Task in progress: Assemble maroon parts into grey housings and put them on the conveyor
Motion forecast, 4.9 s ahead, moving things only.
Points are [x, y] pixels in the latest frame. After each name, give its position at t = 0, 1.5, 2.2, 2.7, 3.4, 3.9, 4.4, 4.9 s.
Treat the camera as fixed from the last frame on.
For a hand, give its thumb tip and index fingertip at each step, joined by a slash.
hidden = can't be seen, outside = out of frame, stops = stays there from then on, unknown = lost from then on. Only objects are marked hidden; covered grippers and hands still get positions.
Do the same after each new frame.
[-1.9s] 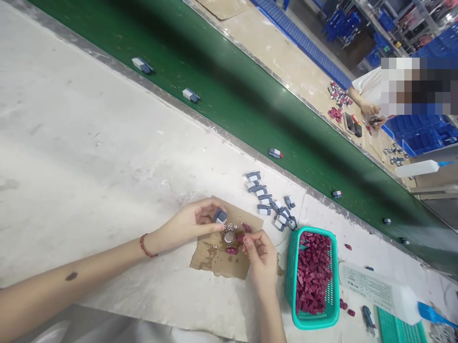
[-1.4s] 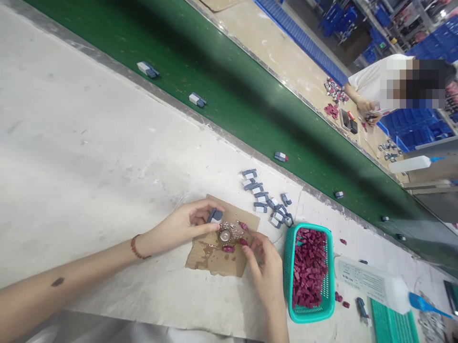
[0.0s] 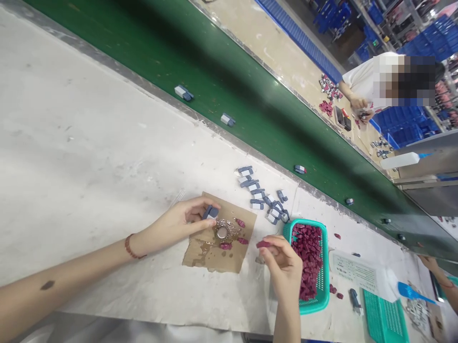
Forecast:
grey and blue housing: [211, 212] [202, 224] [208, 228] [228, 242] [284, 233] [262, 136] [296, 166] [296, 166]
grey and blue housing: [184, 92] [184, 92] [184, 92] [184, 92] [184, 92] [184, 92] [267, 175] [263, 185]
small maroon part: [263, 245] [218, 227] [215, 227] [240, 245] [298, 236] [267, 141] [302, 166] [302, 166]
left hand: [219, 220]/[219, 212] [217, 228]/[218, 223] [218, 237]/[217, 228] [226, 243]/[227, 240] [261, 226]/[249, 217] [260, 137]/[255, 137] [286, 174]/[283, 174] [313, 184]/[316, 179]
right hand: [262, 246]/[262, 243] [235, 238]/[230, 233] [229, 240]/[218, 236] [235, 245]/[233, 250] [286, 251]/[276, 245] [320, 281]/[311, 271] [321, 271]/[315, 261] [315, 253]/[306, 247]

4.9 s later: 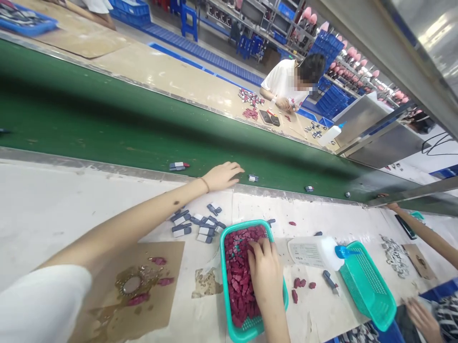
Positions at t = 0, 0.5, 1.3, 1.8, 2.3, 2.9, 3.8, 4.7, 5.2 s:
grey and blue housing: [253, 178] [248, 185] [59, 267] [48, 269] [53, 279] [32, 292] [42, 232] [87, 158] [87, 158]
grey and blue housing: outside outside outside outside outside outside outside [171, 163] [118, 199]
small maroon part: hidden [252, 256] [41, 288] [37, 280] [11, 283] outside [46, 231] [75, 180] [87, 158]
small maroon part: hidden hidden hidden hidden hidden hidden hidden [249, 249] [211, 264]
left hand: [237, 180]/[243, 174] [243, 190]/[253, 178] [77, 270]/[94, 258] [80, 273]/[87, 262] [85, 281]/[106, 269] [84, 291]/[104, 279] [102, 231]/[123, 228] [174, 167]/[178, 162] [137, 201]/[143, 203]
right hand: [254, 248]/[247, 245] [256, 258]/[254, 249] [122, 276]/[123, 290] [126, 268]/[127, 283] [123, 260]/[133, 278] [89, 268]/[100, 288] [139, 258]/[139, 253] [238, 249]/[238, 246] [187, 262]/[191, 268]

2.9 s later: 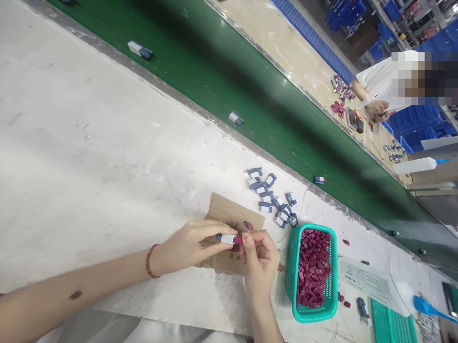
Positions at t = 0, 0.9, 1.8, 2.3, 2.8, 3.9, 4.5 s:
grey and blue housing: [226, 238] [252, 202] [285, 146] stops
grey and blue housing: [235, 118] [235, 118] [281, 152] [280, 187] [230, 216] [225, 234] [224, 236]
small maroon part: [238, 240] [273, 209] [286, 169] [292, 149] stops
small maroon part: hidden hidden [316, 257] [288, 258] [234, 236] [246, 239] [234, 237]
left hand: [229, 243]/[237, 238] [252, 204]/[254, 204] [275, 154]/[275, 148] [274, 187]/[265, 186] [233, 222]/[233, 213] [233, 237]/[238, 233] [233, 237]/[231, 247]
right hand: [247, 232]/[241, 247] [270, 238]/[260, 229] [325, 261]/[319, 255] [298, 257]/[295, 262] [236, 237]/[231, 251] [255, 238]/[250, 241] [240, 238]/[235, 242]

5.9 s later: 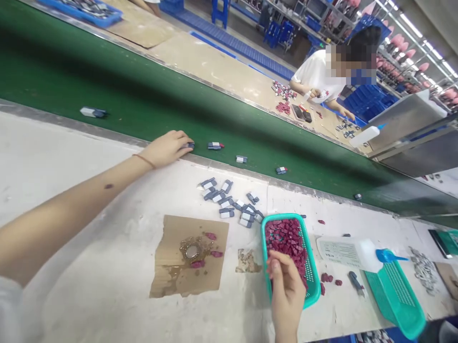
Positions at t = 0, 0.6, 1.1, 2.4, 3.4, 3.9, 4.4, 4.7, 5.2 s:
grey and blue housing: [241, 159] [254, 164] [250, 171] [143, 226] [138, 239] [128, 244] [139, 250] [160, 246] [216, 152]
grey and blue housing: [188, 146] [191, 194] stops
small maroon part: hidden hidden hidden [148, 243] [134, 239] [114, 242] [132, 246] [160, 243] [223, 151]
left hand: [193, 149]/[195, 146] [253, 168]/[257, 160] [254, 163]/[257, 167] [158, 231]/[163, 221] [162, 243]/[175, 235] [156, 245]/[174, 246] [165, 255]/[167, 264] [181, 250]/[172, 265] [220, 152]/[222, 146]
right hand: [275, 262]/[268, 255] [278, 235]/[273, 238] [279, 234]/[273, 236] [185, 242]/[182, 254] [186, 233]/[189, 245] [171, 243]/[165, 248] [175, 243]/[174, 254] [188, 241]/[183, 248] [289, 251]/[283, 245]

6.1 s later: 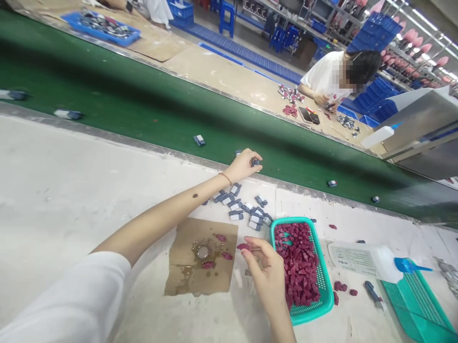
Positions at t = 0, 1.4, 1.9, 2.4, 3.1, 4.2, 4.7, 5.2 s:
grey and blue housing: [255, 162] [192, 246] [189, 253] [187, 257] hidden [250, 162] stops
grey and blue housing: [199, 140] [199, 140] [199, 140] [199, 140] [199, 140] [221, 192] [145, 226] [135, 238]
small maroon part: [243, 247] [199, 239] [177, 246] [182, 253] hidden [256, 163] stops
small maroon part: hidden hidden hidden hidden hidden [231, 255] [181, 249] [191, 243]
left hand: [260, 168]/[261, 165] [177, 244]/[186, 245] [175, 254]/[183, 255] [179, 258]/[186, 262] unknown
right hand: [246, 248]/[242, 242] [206, 241]/[206, 243] [187, 246]/[190, 247] [188, 252]/[185, 260] [297, 254]/[292, 250] [240, 257]/[234, 253] [202, 250]/[192, 250] [207, 244]/[204, 242]

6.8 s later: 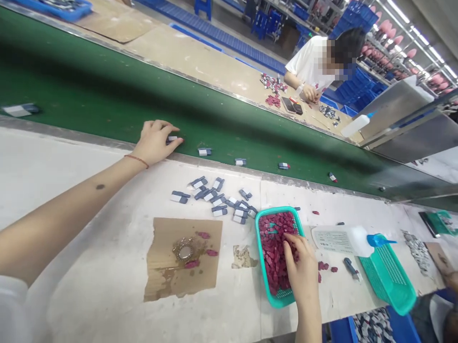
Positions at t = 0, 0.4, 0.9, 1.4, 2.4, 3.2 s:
grey and blue housing: [240, 162] [240, 162] [260, 169] [209, 192] [165, 244] [163, 258]
grey and blue housing: [205, 152] [217, 160] [222, 169] [226, 176] stops
small maroon part: hidden hidden [292, 234] [240, 244] [184, 240] [154, 251]
right hand: [286, 240]/[281, 235] [280, 230]/[276, 230] [295, 233]/[289, 226] [242, 241]/[241, 241] [188, 240]/[185, 247] [159, 246]/[163, 253]

